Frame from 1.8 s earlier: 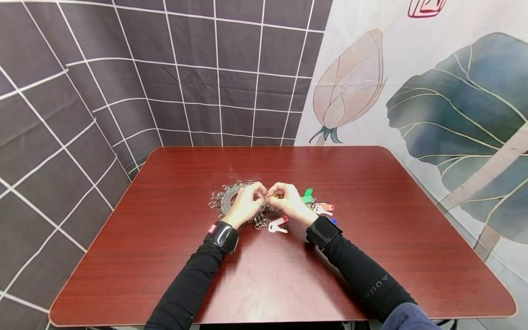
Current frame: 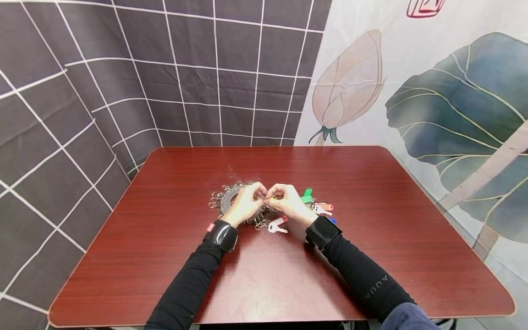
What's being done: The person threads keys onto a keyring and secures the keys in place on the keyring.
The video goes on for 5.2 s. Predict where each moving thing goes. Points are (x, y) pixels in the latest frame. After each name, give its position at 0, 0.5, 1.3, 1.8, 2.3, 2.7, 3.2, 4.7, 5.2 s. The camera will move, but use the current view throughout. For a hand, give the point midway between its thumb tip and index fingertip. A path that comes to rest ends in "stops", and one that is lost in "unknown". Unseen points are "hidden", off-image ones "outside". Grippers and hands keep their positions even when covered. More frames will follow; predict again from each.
right hand: (271, 202) (270, 201) (270, 201) (270, 201) (270, 200) (269, 201) (270, 202) (279, 194) (280, 194)

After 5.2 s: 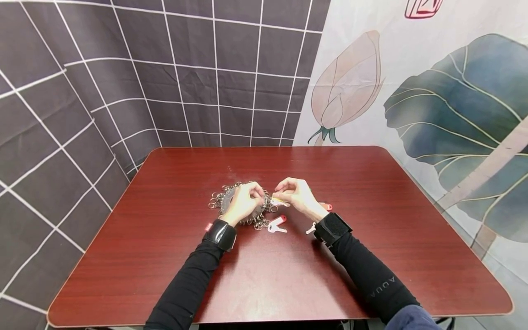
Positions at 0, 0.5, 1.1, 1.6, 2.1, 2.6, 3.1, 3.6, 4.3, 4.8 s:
key with yellow tag: (280, 201) (280, 199) (284, 219) stops
key with red tag: (328, 206) (328, 206) (328, 206) (328, 206) (320, 207) (319, 212) (313, 201) (286, 208) (285, 210) (280, 209)
left hand: (265, 199) (265, 199) (272, 207) (271, 212) (275, 204) (277, 204) (279, 203) (274, 200) stops
right hand: (279, 193) (279, 194) (281, 211) (307, 195) (323, 203) (321, 203) (305, 188) (278, 202) (276, 202) (272, 204)

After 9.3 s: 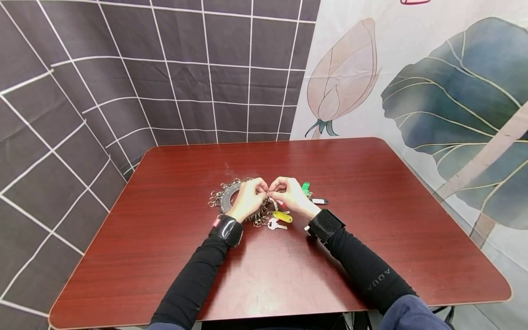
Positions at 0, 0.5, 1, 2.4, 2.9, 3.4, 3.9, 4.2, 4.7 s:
right hand: (273, 193) (273, 193) (272, 193) (271, 192) (271, 193) (273, 193) (273, 196) (276, 195) (282, 187)

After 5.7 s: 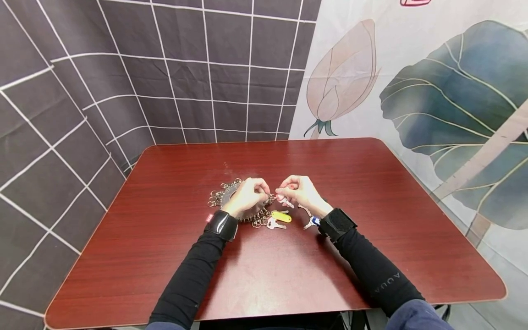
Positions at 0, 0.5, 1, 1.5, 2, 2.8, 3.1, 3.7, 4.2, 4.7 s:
key with red tag: (285, 201) (281, 225) stops
key with blue tag: (314, 222) (314, 222) (323, 220) (312, 200) (295, 199) (280, 201) (280, 201) (276, 199) stops
right hand: (281, 192) (298, 201) (318, 214) (307, 196) (281, 193) stops

